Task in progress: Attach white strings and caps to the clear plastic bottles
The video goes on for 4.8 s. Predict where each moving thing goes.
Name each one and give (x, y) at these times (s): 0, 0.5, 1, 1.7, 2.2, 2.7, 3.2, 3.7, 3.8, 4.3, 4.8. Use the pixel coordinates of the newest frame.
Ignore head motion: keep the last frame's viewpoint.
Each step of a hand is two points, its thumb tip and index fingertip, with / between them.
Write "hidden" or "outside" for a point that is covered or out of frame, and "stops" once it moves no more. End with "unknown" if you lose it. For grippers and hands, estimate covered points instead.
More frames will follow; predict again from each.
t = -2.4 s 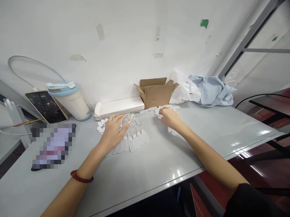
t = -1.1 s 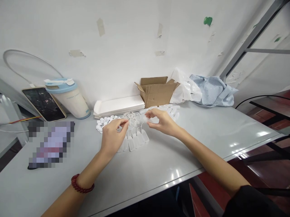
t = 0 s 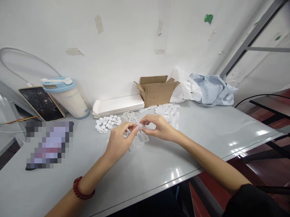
clear plastic bottle: (141, 127) (141, 127) (140, 127) (140, 129) (140, 126) (141, 128) (152, 132) (152, 135) stops
white string loop: (135, 125) (137, 125) (134, 124) (137, 126) (136, 124) (140, 122) (146, 124) stops
left hand: (138, 127)/(138, 128) (139, 127)/(139, 127) (137, 126)/(134, 124) (139, 127)/(137, 130) (140, 127)/(138, 129) (143, 130)/(142, 124) (151, 134)/(149, 126) (150, 138)/(149, 132) (150, 138)/(148, 132) (137, 118)/(137, 117) (138, 113)/(140, 116)
right hand: (143, 129)/(141, 127) (142, 131)/(140, 128) (142, 129)/(141, 126) (139, 132)/(139, 130) (141, 132)/(138, 123) (142, 127)/(142, 124) (148, 127)/(147, 129) (149, 131)/(150, 135) (149, 131)/(150, 135) (155, 121)/(154, 123) (169, 114)/(163, 113)

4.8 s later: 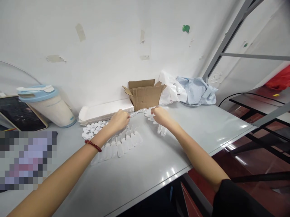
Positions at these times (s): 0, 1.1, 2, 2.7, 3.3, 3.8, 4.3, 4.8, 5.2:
clear plastic bottle: hidden (154, 125) (132, 132) (130, 132) (130, 132) (130, 133) (130, 129) (137, 133) (142, 134)
clear plastic bottle: hidden (176, 139) (185, 140) stops
white string loop: hidden (122, 129) (127, 133) (126, 130) (126, 131) (127, 133) (126, 129) (134, 124) (140, 127)
left hand: (127, 118)/(130, 121) (123, 132)/(125, 129) (129, 132)/(128, 131) (127, 131)/(128, 131) (129, 132)/(127, 131) (129, 132)/(128, 138) (128, 134)/(129, 130) (138, 133)/(137, 123) (142, 138)/(142, 128)
right hand: (157, 116)/(152, 116) (161, 130)/(156, 131) (133, 133)/(133, 132) (130, 137)/(130, 131) (130, 137)/(128, 130) (129, 138)/(128, 134) (129, 129)/(131, 129) (134, 124)/(135, 128) (143, 129)/(145, 134)

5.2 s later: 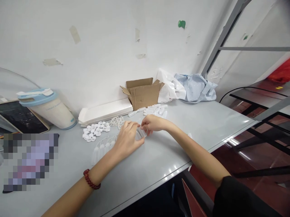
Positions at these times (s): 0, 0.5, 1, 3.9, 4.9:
clear plastic bottle: (189, 136) (189, 136) (189, 136) hidden (120, 136)
left hand: (142, 136)/(141, 127) (143, 139)/(143, 132) (116, 128)/(119, 126) (113, 132)/(112, 137) (114, 135)/(117, 137)
right hand: (142, 128)/(144, 132) (143, 133)/(145, 136) (165, 121)/(169, 126) (122, 152)/(102, 157) (123, 140)/(116, 132)

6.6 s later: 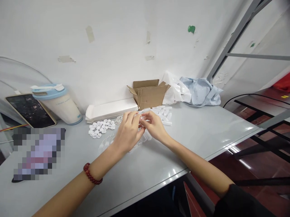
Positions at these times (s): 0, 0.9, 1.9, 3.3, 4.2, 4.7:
clear plastic bottle: (141, 125) (151, 134) stops
clear plastic bottle: hidden hidden (164, 124) (134, 136) (134, 135) (136, 127)
white string loop: (139, 116) (149, 126) (146, 126) stops
white string loop: hidden hidden (128, 122) (123, 143) (126, 136) (128, 130)
left hand: (142, 124)/(144, 118) (152, 137)/(151, 130) (129, 120)/(131, 123) (124, 135)/(124, 136) (130, 145)/(126, 137) (133, 150)/(127, 134)
right hand: (138, 119)/(141, 117) (152, 130)/(153, 132) (169, 128)/(166, 124) (133, 141)/(131, 136) (133, 138)/(128, 131) (136, 130)/(133, 123)

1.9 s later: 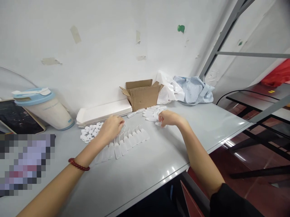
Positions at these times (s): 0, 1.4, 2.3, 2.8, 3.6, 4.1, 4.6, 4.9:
clear plastic bottle: (159, 124) (125, 138) (125, 138) (128, 130) (121, 145) (106, 181) (92, 186) (89, 188)
white string loop: (122, 124) (116, 146) (119, 139) (121, 132) (120, 131) (110, 159) (99, 165) (97, 166)
left hand: (123, 122)/(125, 125) (117, 138)/(117, 139) (124, 148)/(120, 140) (128, 152)/(121, 137) (125, 148)/(121, 135) (109, 187)/(107, 169) (98, 194)/(96, 174) (95, 195)/(96, 174)
right hand: (164, 127)/(161, 124) (127, 144)/(124, 139) (126, 140)/(121, 134) (129, 132)/(126, 125) (122, 139)/(116, 140) (119, 157)/(113, 156) (124, 142)/(122, 144) (125, 141)/(123, 143)

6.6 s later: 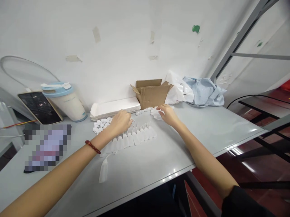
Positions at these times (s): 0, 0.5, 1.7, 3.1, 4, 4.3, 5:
clear plastic bottle: (158, 116) (158, 117) (133, 136) (133, 136) (129, 157) (117, 176) (112, 172)
white string loop: hidden (124, 113) (122, 135) (120, 135) (127, 147) (117, 154) (116, 153)
left hand: (131, 119)/(131, 121) (124, 111)/(124, 113) (129, 133)/(128, 135) (130, 135)/(128, 137) (127, 162)/(132, 150) (113, 182)/(119, 165) (107, 179)/(115, 162)
right hand: (160, 112)/(156, 111) (159, 116)/(158, 114) (133, 140)/(132, 136) (133, 141)/(129, 133) (125, 153)/(125, 152) (129, 157)/(127, 159) (130, 153)/(129, 154)

